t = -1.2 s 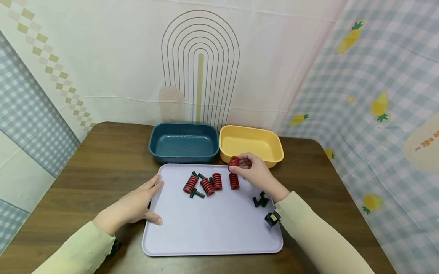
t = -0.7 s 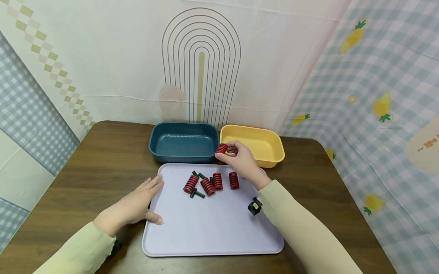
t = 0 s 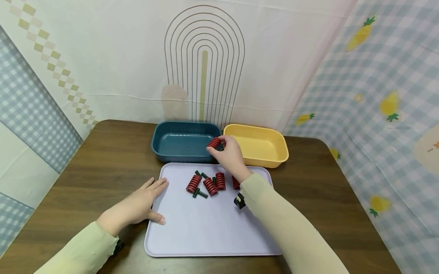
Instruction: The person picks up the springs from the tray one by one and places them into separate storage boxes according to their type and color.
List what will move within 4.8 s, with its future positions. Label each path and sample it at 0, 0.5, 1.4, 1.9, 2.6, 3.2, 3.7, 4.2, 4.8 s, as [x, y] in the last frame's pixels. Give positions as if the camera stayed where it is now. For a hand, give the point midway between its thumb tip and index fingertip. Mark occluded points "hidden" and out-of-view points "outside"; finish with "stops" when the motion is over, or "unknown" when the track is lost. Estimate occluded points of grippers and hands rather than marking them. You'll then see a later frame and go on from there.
large red spring: [215, 144] [211, 144] [205, 150] [169, 139] stops
small dark green spring: [252, 177] [252, 177] [252, 177] [252, 177] [252, 177] [252, 177] [253, 179] [254, 180] [260, 168]
right hand: [214, 143] [212, 144] [210, 145] [232, 157] [263, 180] [255, 177] [254, 179] [254, 182] [261, 170]

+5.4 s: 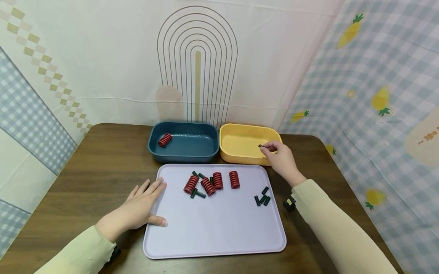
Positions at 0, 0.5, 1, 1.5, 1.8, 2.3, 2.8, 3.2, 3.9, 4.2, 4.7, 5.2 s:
small dark green spring: [262, 146] [260, 148] [258, 153] [258, 154] [258, 154] [225, 141] stops
small dark green spring: [265, 190] [265, 190] [265, 190] [265, 190] [265, 190] [265, 190] [265, 190] [266, 190] [262, 189] [261, 187] [265, 167] [263, 150]
right hand: [264, 149] [262, 151] [260, 152] [262, 152] [260, 152] [269, 155] [267, 181] [266, 189] [265, 190] [263, 188] [266, 169] [263, 152]

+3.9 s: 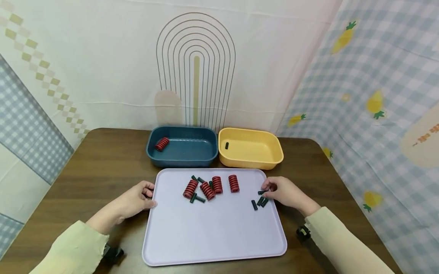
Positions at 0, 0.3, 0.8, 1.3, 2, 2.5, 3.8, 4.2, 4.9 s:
small dark green spring: [262, 192] [261, 190] [264, 170] [261, 153] [259, 154] [271, 161] stops
right hand: [264, 193] [262, 191] [265, 172] [262, 155] [260, 155] [259, 154] [234, 180] stops

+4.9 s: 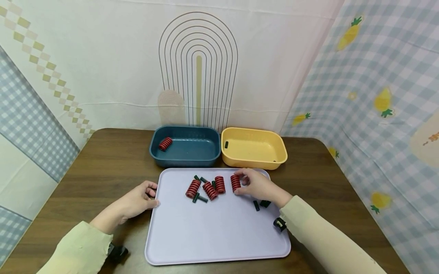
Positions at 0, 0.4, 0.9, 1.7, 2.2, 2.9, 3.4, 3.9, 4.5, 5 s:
large red spring: [236, 183] [235, 182] [231, 172] [216, 151] [211, 149] [207, 149] [202, 153] stops
right hand: [236, 182] [235, 181] [231, 171] [216, 150] [210, 148] [207, 150] [207, 151] [213, 154] [246, 182] [262, 198]

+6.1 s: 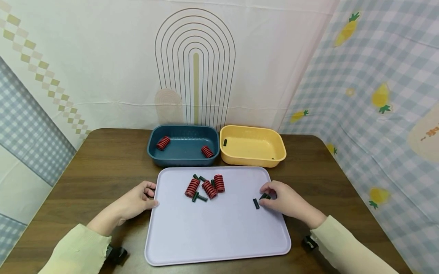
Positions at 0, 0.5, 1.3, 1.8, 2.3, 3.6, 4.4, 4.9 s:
small dark green spring: [267, 196] [265, 173] [263, 152] [263, 152] hidden [270, 156] stops
right hand: [262, 196] [264, 173] [263, 150] [261, 150] [262, 150] [261, 180] [264, 197] [264, 196]

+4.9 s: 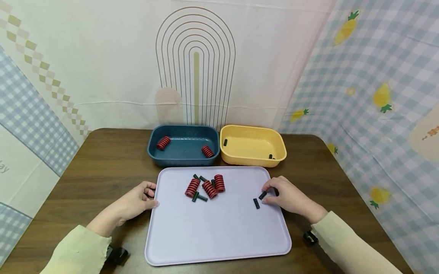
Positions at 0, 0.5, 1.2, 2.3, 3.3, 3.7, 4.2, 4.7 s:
small dark green spring: [263, 196] [263, 195] [263, 189] [260, 158] [256, 150] [257, 150] [245, 152] [245, 152]
right hand: [264, 196] [264, 197] [264, 192] [261, 160] [257, 152] [258, 151] [261, 149] [245, 160]

